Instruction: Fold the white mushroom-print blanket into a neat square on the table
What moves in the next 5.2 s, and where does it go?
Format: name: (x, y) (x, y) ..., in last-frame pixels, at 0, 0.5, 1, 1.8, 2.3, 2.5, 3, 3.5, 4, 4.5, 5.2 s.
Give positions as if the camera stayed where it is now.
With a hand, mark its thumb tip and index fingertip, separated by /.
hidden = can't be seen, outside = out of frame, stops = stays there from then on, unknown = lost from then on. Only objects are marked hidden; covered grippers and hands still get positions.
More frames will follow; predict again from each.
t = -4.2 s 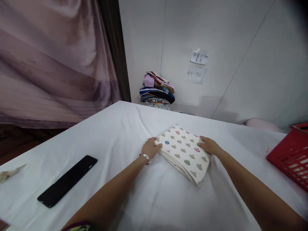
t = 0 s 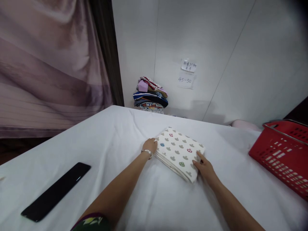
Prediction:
white mushroom-print blanket: (179, 151) (183, 151) (186, 151) (185, 150) (181, 151) (180, 151) (180, 151) (180, 151) (182, 151) (182, 151) (188, 153)
left hand: (156, 141)/(156, 141) (165, 146)/(159, 146) (166, 136)/(160, 135) (175, 145)/(173, 138) (174, 147)/(173, 140) unknown
right hand: (195, 159)/(197, 151) (187, 153)/(185, 146) unknown

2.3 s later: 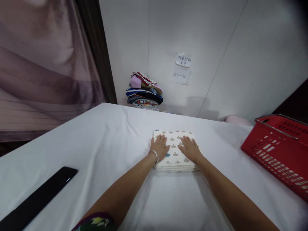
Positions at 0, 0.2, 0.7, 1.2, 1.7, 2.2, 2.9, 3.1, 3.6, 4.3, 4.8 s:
white mushroom-print blanket: (176, 150) (175, 149) (175, 150) (175, 149) (177, 149) (176, 149) (183, 151) (183, 152) (182, 153) (184, 151) (184, 150)
right hand: (179, 146)/(181, 139) (178, 145)/(180, 138) (176, 138)/(178, 132) (181, 138)/(183, 132) (184, 142)/(184, 136) (196, 155)/(197, 148) (176, 179)/(173, 167) (171, 182)/(167, 169) (174, 183)/(169, 170) (202, 167)/(198, 160) (200, 166)/(195, 160)

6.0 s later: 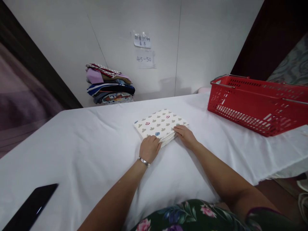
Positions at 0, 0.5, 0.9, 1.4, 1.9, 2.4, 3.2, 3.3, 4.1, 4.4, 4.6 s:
white mushroom-print blanket: (161, 126) (161, 126) (159, 126) (160, 126) (160, 126) (160, 126) (161, 129) (161, 130) (164, 132) stops
left hand: (161, 143)/(159, 143) (161, 144)/(163, 140) (161, 144)/(164, 141) (161, 145)/(164, 141) (162, 145)/(164, 142) (161, 143)/(161, 139) (140, 123)/(138, 122) (141, 126)/(138, 125) (141, 144)/(142, 135) (138, 142)/(141, 137) (137, 143)/(140, 138)
right hand: (177, 133)/(172, 130) (176, 133)/(171, 132) (183, 129)/(180, 125) (186, 126)/(182, 123) (187, 127)/(184, 122) (185, 126)/(184, 123) (183, 126)/(182, 122) (184, 123)/(182, 121) (175, 154)/(168, 148) (176, 155)/(166, 152) (176, 156)/(166, 152)

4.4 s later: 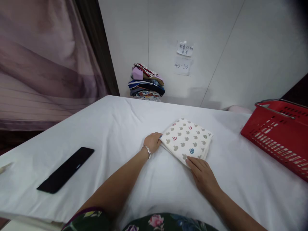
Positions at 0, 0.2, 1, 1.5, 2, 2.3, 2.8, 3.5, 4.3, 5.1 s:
white mushroom-print blanket: (186, 140) (186, 140) (180, 135) (182, 136) (182, 136) (182, 135) (176, 137) (177, 138) (177, 133) (178, 132)
left hand: (159, 140)/(163, 137) (158, 140)/(161, 136) (155, 139)/(158, 136) (163, 143)/(166, 134) (164, 148)/(171, 139) (158, 139)/(166, 134) (158, 129)/(152, 126) (161, 123)/(157, 120) (163, 126)/(158, 122) (171, 144)/(172, 142)
right hand: (194, 168)/(185, 160) (194, 169)/(184, 161) (194, 162)/(185, 155) (195, 164)/(185, 155) (198, 164)/(189, 155) (187, 162)/(179, 156) (195, 135)/(193, 131) (198, 138)/(200, 135) (194, 129)/(197, 125) (190, 147)/(186, 146)

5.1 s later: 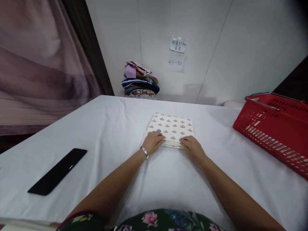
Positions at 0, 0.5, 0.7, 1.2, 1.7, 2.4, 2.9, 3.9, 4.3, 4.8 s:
left hand: (164, 140)/(166, 139) (165, 141)/(166, 140) (165, 139)/(165, 140) (165, 140)/(164, 141) (162, 142)/(162, 140) (149, 140)/(149, 136) (148, 140)/(148, 136) (145, 139)/(149, 137) (145, 139)/(148, 138) (148, 134)/(146, 135)
right hand: (182, 143)/(179, 142) (183, 142)/(180, 142) (183, 143)/(179, 143) (181, 146)/(178, 143) (184, 146)/(179, 142) (185, 150)/(180, 144) (186, 150)/(182, 144) (185, 149)/(181, 146) (185, 149)/(182, 147) (192, 140)/(193, 136)

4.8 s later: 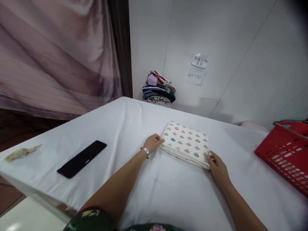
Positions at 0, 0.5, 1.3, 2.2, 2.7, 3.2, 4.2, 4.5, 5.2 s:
white mushroom-print blanket: (186, 142) (193, 146) (192, 146) (192, 145) (189, 144) (187, 145) (178, 138) (179, 137) (180, 136)
left hand: (163, 140)/(161, 140) (177, 152)/(171, 151) (174, 147)/(172, 150) (172, 134)/(165, 129) (170, 134)/(164, 130) unknown
right hand: (208, 157)/(208, 152) (216, 156)/(218, 150) (174, 165)/(172, 156) (177, 163)/(171, 157) (176, 163)/(171, 155) (214, 149)/(212, 149) (199, 146)/(201, 148) (200, 146)/(201, 146) (201, 148)/(202, 146)

